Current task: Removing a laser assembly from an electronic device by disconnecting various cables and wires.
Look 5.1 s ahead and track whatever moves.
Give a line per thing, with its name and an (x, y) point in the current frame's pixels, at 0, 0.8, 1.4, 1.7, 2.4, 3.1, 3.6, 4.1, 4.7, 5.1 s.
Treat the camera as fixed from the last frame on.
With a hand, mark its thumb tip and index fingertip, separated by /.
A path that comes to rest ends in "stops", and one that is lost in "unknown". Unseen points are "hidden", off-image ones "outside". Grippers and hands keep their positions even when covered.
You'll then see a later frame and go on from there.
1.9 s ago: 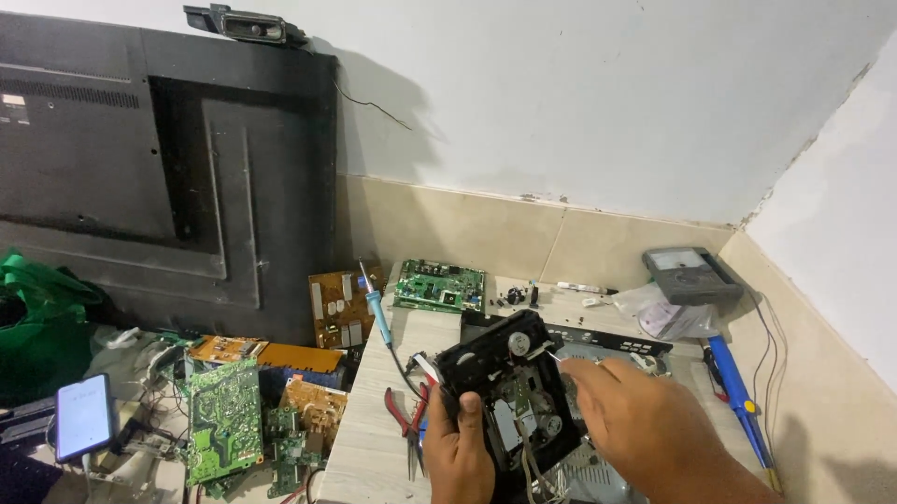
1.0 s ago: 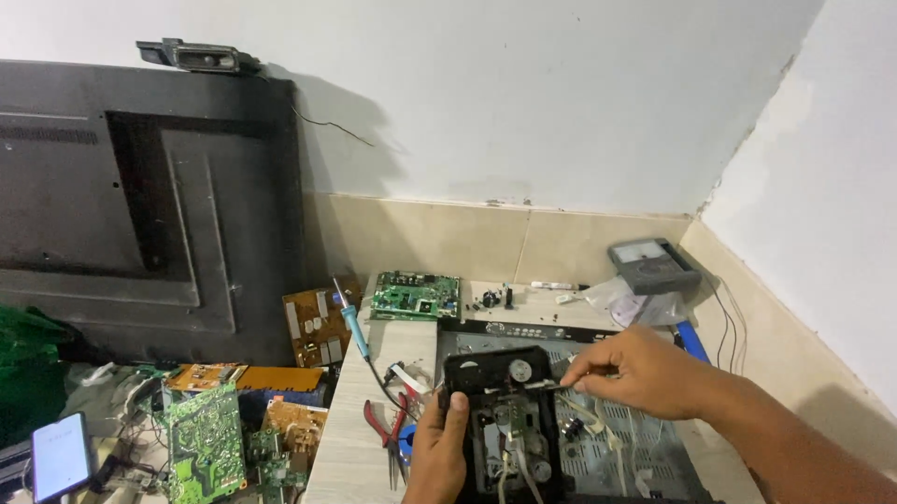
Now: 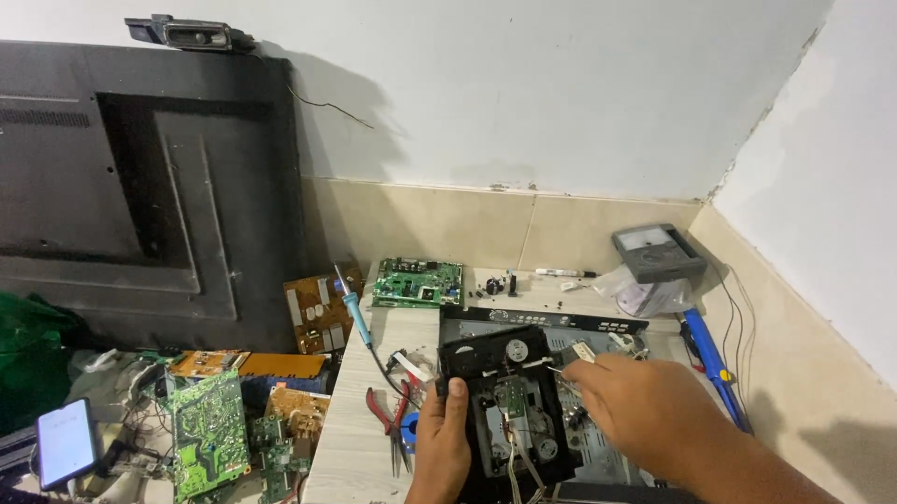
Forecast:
black optical drive laser assembly: (507, 412) (503, 413) (512, 420) (512, 419) (509, 418) (498, 427) (507, 432) (511, 416) (507, 389) (501, 388)
metal tweezers: (563, 372) (571, 374) (572, 390) (571, 407) (580, 399) (595, 405) (574, 403) (591, 394) (577, 411) hidden
left hand: (455, 385)/(475, 395) (469, 390)/(480, 390) (479, 394)/(488, 399) (465, 388)/(484, 403) (471, 397)/(475, 385) (449, 398)/(459, 432) (470, 379)/(460, 397) (467, 377)/(485, 390) (511, 403)/(491, 389) (495, 398)/(479, 398)
right hand: (588, 391)/(576, 376) (577, 378)/(566, 380) (587, 400)/(591, 398) (587, 415)/(586, 418) (594, 420)/(587, 401) (601, 416)/(596, 401) (577, 411)/(566, 406) (591, 400)/(579, 391) (534, 430)/(565, 439) (554, 422)/(565, 430)

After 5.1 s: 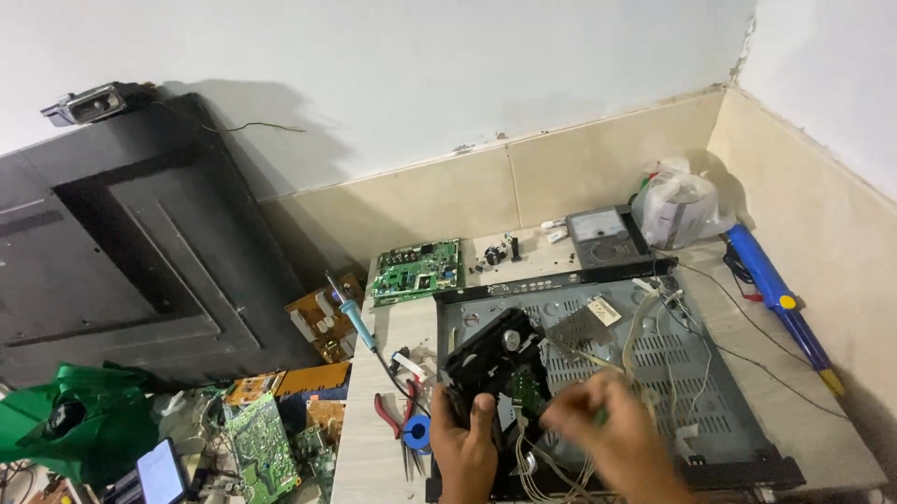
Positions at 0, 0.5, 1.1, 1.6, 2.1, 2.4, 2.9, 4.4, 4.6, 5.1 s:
black optical drive laser assembly: (496, 381) (498, 393) (500, 381) (520, 378) (511, 369) (518, 371) (489, 378) (479, 382) (495, 384) (511, 390)
metal tweezers: hidden hidden hidden hidden hidden hidden (601, 382) hidden hidden (574, 385)
left hand: (485, 395)/(478, 392) (492, 390)/(475, 381) (461, 376)/(469, 376) (533, 478)/(493, 390) (517, 429)/(475, 375) (531, 443)/(483, 375) (412, 378)/(450, 367) (414, 389)/(445, 361) (417, 374)/(466, 371) (423, 376)/(479, 373)
right hand: (558, 410)/(578, 414) (644, 373)/(672, 376) (607, 360)/(644, 378) (533, 423)/(539, 419) (541, 418)/(551, 435) (558, 426)/(561, 433) (569, 401)/(566, 368) (557, 428)/(556, 434) (596, 384)/(596, 380) (596, 393)/(583, 376)

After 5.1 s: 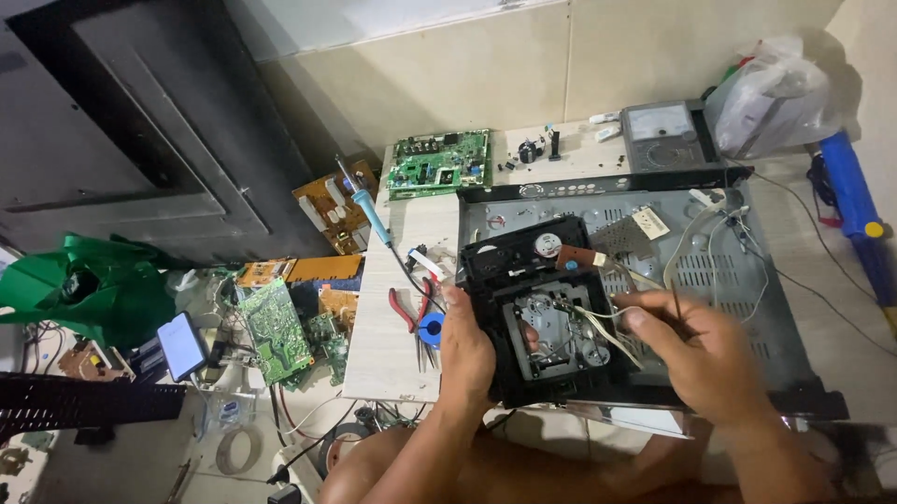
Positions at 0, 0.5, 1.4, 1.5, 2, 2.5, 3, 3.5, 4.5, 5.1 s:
black optical drive laser assembly: (541, 311) (541, 316) (573, 310) (574, 313) (557, 322) (558, 339) (574, 320) (590, 301) (584, 326) (595, 325)
metal tweezers: (611, 312) (609, 317) (607, 389) (606, 399) (605, 455) hidden hidden hidden hidden hidden
left hand: (444, 288)/(506, 290) (488, 291)/(502, 291) (565, 374)/(535, 316) (568, 378)/(530, 315) (512, 403)/(495, 318) (516, 447)/(495, 334) (567, 396)/(533, 313) (542, 328)/(540, 287) (502, 298)/(528, 287) (509, 295)/(536, 279)
right hand: (637, 323)/(623, 304) (621, 329)/(611, 306) (591, 364)/(582, 326) (590, 363)/(584, 340) (576, 408)/(586, 403) (577, 415)/(605, 430) (577, 378)/(580, 359) (634, 306)/(639, 286) (622, 338)/(625, 315) (631, 324)/(639, 303)

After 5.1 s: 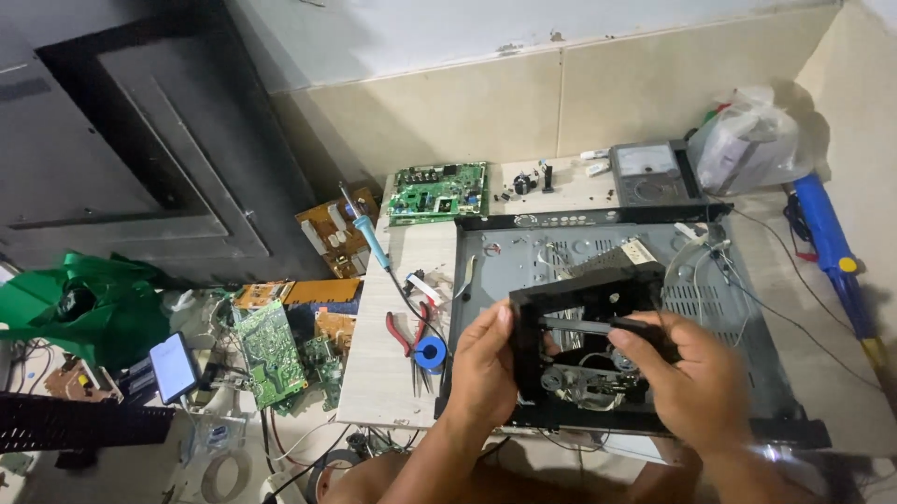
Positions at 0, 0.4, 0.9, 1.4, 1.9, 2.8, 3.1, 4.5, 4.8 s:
black optical drive laser assembly: (586, 343) (588, 340) (603, 323) (609, 332) (600, 334) (506, 300) (533, 322) (559, 325) (571, 322)
left hand: (504, 312)/(530, 298) (514, 314)/(531, 290) (546, 355)/(549, 296) (546, 345)/(535, 314) (529, 345)/(533, 297) (431, 299)/(474, 294) (468, 305)/(490, 331) (564, 363)/(491, 284) (566, 362)/(499, 276)
right hand: (620, 342)/(628, 323) (627, 337)/(638, 325) (636, 346)/(649, 328) (630, 340)/(645, 325) (606, 374)/(590, 359) (624, 351)/(623, 314) (630, 356)/(646, 368) (604, 364)/(616, 350) (617, 358)/(629, 341)

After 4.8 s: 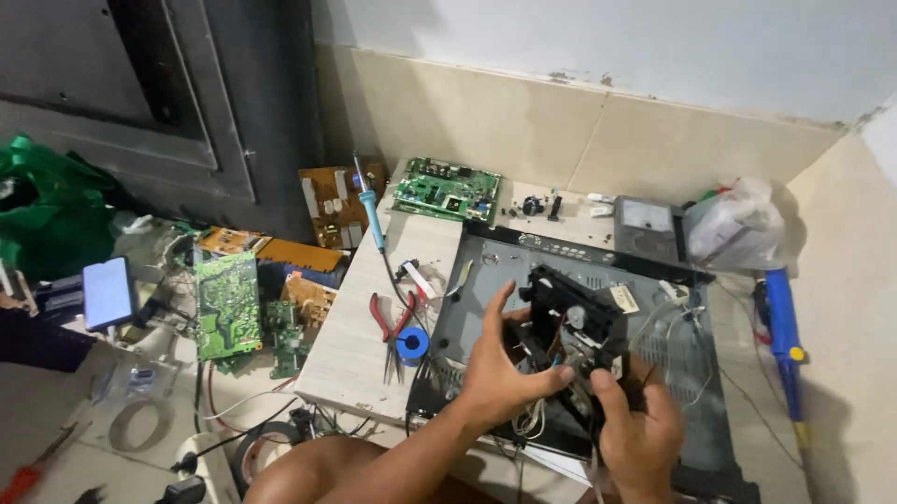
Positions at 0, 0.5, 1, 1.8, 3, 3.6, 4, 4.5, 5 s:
black optical drive laser assembly: (568, 340) (564, 336) (576, 334) (569, 332) (594, 333) (603, 328) (601, 328) (597, 331) (594, 333)
left hand: (565, 376)/(508, 281) (571, 380)/(544, 338) (566, 386)/(567, 368) (553, 381)/(549, 355) (538, 361)/(537, 347) (551, 371)/(552, 364) (537, 377)/(543, 380) (550, 378)/(550, 344) (555, 366)/(556, 350)
right hand: (601, 383)/(613, 369) (589, 384)/(599, 362) (606, 369)/(610, 348) (592, 366)/(591, 342) (635, 357)/(622, 344) (645, 353)/(633, 340) (643, 352)/(629, 346) (637, 353)/(622, 349) (635, 357)/(621, 353)

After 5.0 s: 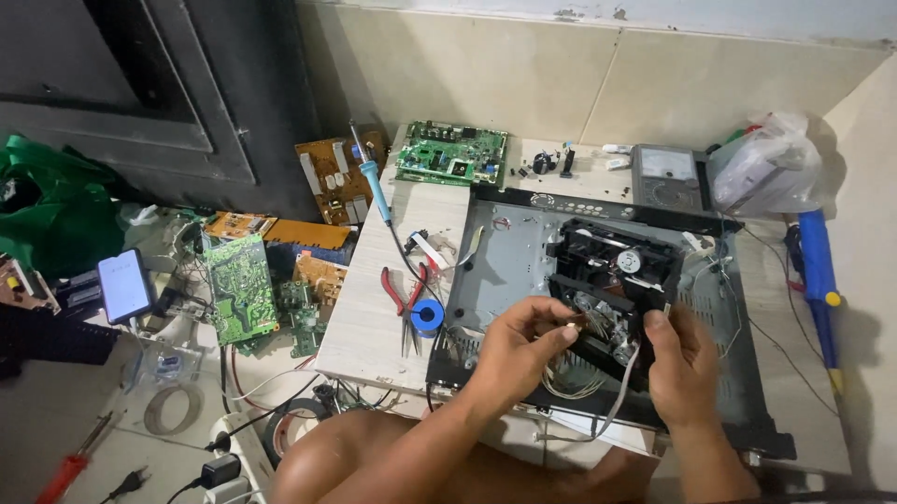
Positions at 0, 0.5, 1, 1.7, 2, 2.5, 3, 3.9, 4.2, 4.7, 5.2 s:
black optical drive laser assembly: (611, 298) (610, 297) (614, 294) (606, 293) (608, 293) (598, 299) (586, 310) (540, 281) (547, 287) (560, 302) (537, 332)
light blue soldering iron: (373, 182) (373, 182) (373, 182) (373, 182) (373, 182) (373, 182) (373, 182) (373, 182) (373, 182) (373, 182) (349, 202)
left hand: (570, 336)/(571, 320) (563, 334)/(557, 317) (563, 332)/(575, 310) (552, 334)/(566, 309) (552, 324)/(565, 307) (553, 348)/(557, 301) (559, 327)/(544, 285) (506, 299)/(500, 300) (529, 305)/(506, 304) (467, 267)/(459, 252) (373, 227)/(355, 237)
right hand: (657, 322)/(641, 318) (654, 321)/(640, 301) (655, 317)/(636, 302) (648, 319)/(633, 300) (648, 319)/(631, 303) (645, 325)/(633, 300) (641, 336)/(623, 310) (653, 337)/(653, 305) (605, 336)/(601, 307) (619, 322)/(605, 311) (577, 357)/(578, 342)

